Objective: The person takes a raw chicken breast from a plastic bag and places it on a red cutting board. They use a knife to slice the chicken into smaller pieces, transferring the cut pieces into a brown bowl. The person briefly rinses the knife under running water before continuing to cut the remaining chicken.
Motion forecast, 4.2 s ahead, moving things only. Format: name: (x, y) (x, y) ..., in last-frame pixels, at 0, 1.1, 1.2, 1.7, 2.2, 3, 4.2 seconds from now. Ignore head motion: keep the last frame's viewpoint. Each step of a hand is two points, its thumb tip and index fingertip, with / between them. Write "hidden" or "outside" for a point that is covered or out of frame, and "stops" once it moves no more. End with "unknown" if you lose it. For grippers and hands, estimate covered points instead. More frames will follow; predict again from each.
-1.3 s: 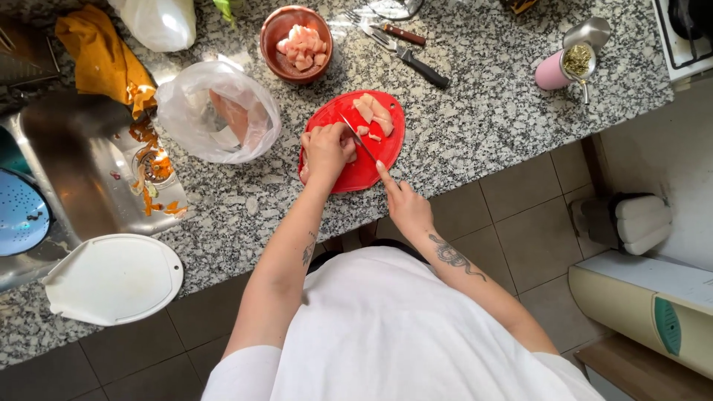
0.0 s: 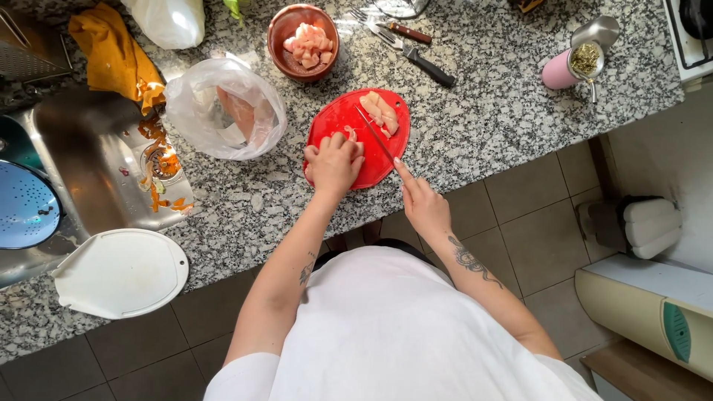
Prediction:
large kitchen knife with black handle: (388, 153) (356, 130) (364, 142) (380, 148) (372, 139) (382, 139) (367, 160)
small raw chicken pieces: (348, 139) (348, 139) (348, 138) (354, 135) (364, 136) (354, 147) (349, 148)
left hand: (359, 161)/(352, 152) (353, 142)/(349, 136) (353, 144)/(349, 138) (354, 146)/(349, 133) (364, 143)/(361, 138) (348, 137)/(348, 129) (351, 153)/(346, 144)
right hand: (403, 189)/(395, 162) (376, 169)/(366, 142) (382, 180)/(370, 154) (396, 184)/(385, 158) (387, 179)/(377, 151) (400, 179)/(391, 152) (390, 197)/(376, 171)

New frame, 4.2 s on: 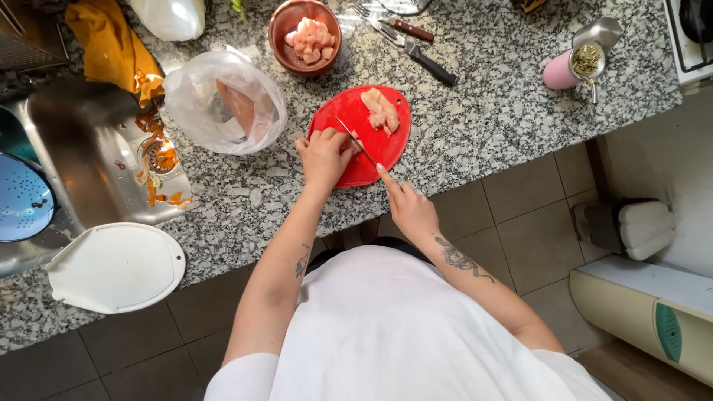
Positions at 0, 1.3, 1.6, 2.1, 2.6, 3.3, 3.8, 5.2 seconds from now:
large kitchen knife with black handle: (369, 157) (357, 153) (365, 161) (382, 162) (405, 156) (401, 153) (396, 179) (463, 130)
left hand: (352, 149)/(347, 140) (344, 150)/(341, 145) (336, 141)/(332, 136) (341, 144)/(336, 130) (345, 158)/(337, 133) (349, 163)/(338, 136) (362, 163)/(345, 128) (372, 102)/(374, 101)
right hand: (391, 195)/(377, 168) (376, 191)/(364, 164) (384, 196)/(371, 169) (411, 189)/(392, 169) (429, 184)/(412, 160) (426, 186)/(409, 161) (409, 191)/(402, 170) (463, 168)/(469, 144)

